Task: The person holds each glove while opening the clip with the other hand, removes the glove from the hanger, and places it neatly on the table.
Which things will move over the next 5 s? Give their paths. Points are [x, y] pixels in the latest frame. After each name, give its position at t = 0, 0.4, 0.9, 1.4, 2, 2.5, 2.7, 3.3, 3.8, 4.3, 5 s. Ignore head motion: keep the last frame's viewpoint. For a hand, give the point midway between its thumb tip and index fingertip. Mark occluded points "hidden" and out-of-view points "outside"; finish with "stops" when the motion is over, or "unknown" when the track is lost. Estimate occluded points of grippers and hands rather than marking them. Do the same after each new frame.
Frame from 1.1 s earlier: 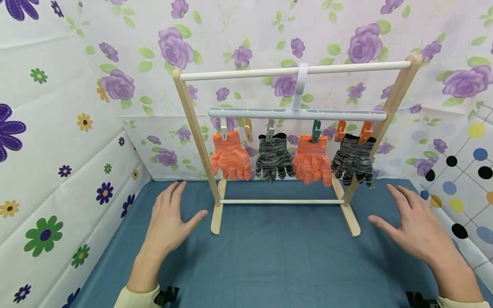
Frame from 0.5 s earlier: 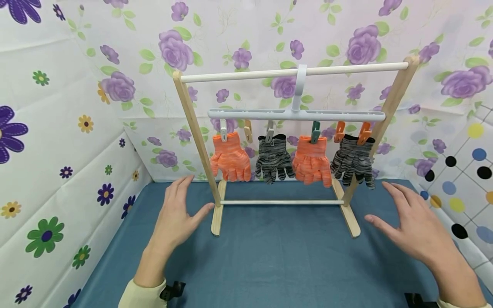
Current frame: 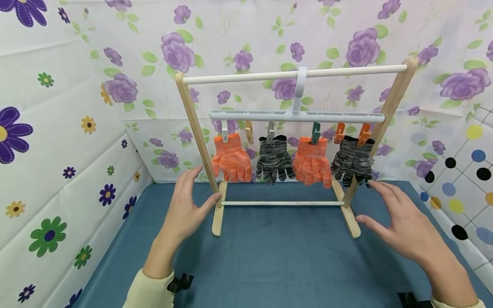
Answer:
orange knit glove: [231, 158] [231, 158] [231, 158] [235, 159] [236, 164] [232, 167] [232, 168] [230, 173] [229, 178] stops
white clip: [225, 133] [225, 133] [225, 133] [225, 133] [225, 133] [225, 133] [225, 133] [225, 133] [225, 133] [222, 138] [223, 144]
left hand: [209, 180] [215, 166] [219, 153] [218, 153] [221, 157] [221, 159] [221, 159] [220, 160] stops
right hand: [356, 198] [343, 199] [327, 201] [306, 196] [279, 188] [256, 173] [248, 166] [228, 147] [221, 139] stops

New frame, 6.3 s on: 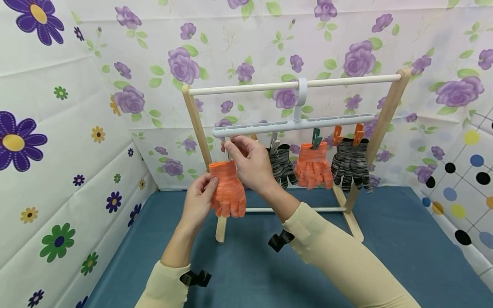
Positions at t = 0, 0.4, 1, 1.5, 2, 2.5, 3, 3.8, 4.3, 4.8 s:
orange knit glove: [228, 188] [221, 191] [210, 196] [203, 199] [194, 203] [188, 207] [184, 213] [177, 227] [172, 239] [170, 249]
left hand: [218, 176] [211, 180] [202, 185] [195, 186] [187, 189] [181, 192] [177, 196] [170, 207] [168, 218] [166, 229]
right hand: [223, 143] [223, 144] [225, 143] [223, 144] [226, 147] [232, 155] [243, 168] [266, 183] [276, 189] [283, 191]

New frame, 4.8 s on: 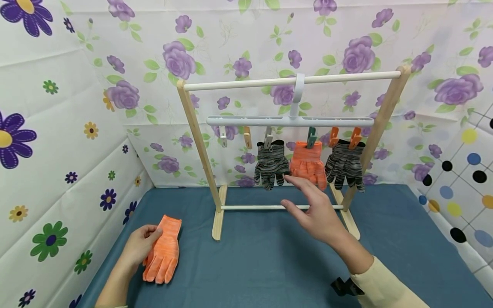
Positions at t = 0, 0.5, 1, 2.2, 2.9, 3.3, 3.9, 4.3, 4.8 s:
orange knit glove: [164, 250] [162, 257] [163, 260] [156, 262] stops
left hand: [161, 226] [158, 236] [156, 241] [170, 218] [198, 197] [216, 189] [238, 178] [249, 171] [257, 161]
right hand: [280, 189] [287, 190] [292, 189] [299, 186] [297, 181] [295, 176] [288, 168] [283, 162] [278, 152]

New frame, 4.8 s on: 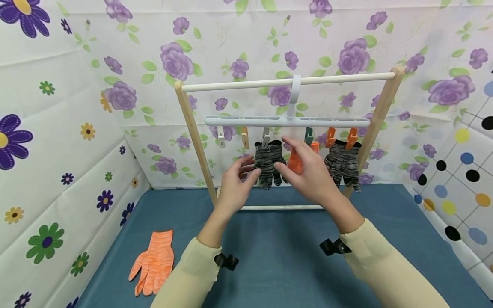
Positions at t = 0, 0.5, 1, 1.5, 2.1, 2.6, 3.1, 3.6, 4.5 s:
grey-black knit glove: [269, 163] [268, 164] [271, 169] [271, 169] [271, 170] [272, 171] [271, 173] [268, 176] [262, 179]
right hand: [275, 152] [269, 143] [265, 137] stops

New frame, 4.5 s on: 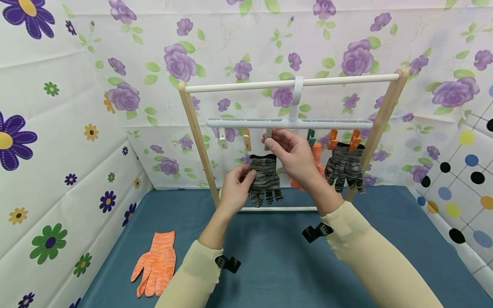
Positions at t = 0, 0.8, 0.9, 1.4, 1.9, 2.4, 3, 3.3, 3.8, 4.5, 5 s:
grey-black knit glove: [265, 180] [261, 183] [260, 183] [257, 186] [251, 190] [246, 196] [239, 203] [232, 209] [223, 221] [209, 241] [205, 253]
left hand: [253, 168] [249, 172] [248, 172] [245, 173] [240, 177] [233, 181] [227, 187] [223, 191] [215, 200] [201, 219] [197, 230]
right hand: [264, 137] [264, 138] [264, 138] [266, 141] [269, 146] [274, 155] [279, 165] [283, 170] [292, 179] [301, 190] [305, 195]

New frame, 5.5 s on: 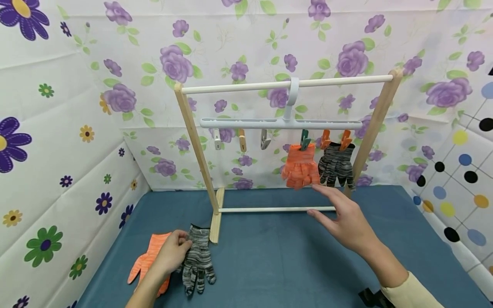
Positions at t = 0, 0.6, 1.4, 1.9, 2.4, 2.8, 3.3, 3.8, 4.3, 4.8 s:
grey-black knit glove: [198, 259] [199, 263] [202, 270] stops
left hand: [189, 235] [189, 238] [191, 233] [203, 219] [221, 205] [236, 194] [253, 184] [265, 174] [281, 160] [292, 155]
right hand: [306, 198] [311, 199] [318, 197] [322, 190] [322, 181] [318, 174] [313, 165] [307, 156] [302, 149] [303, 146]

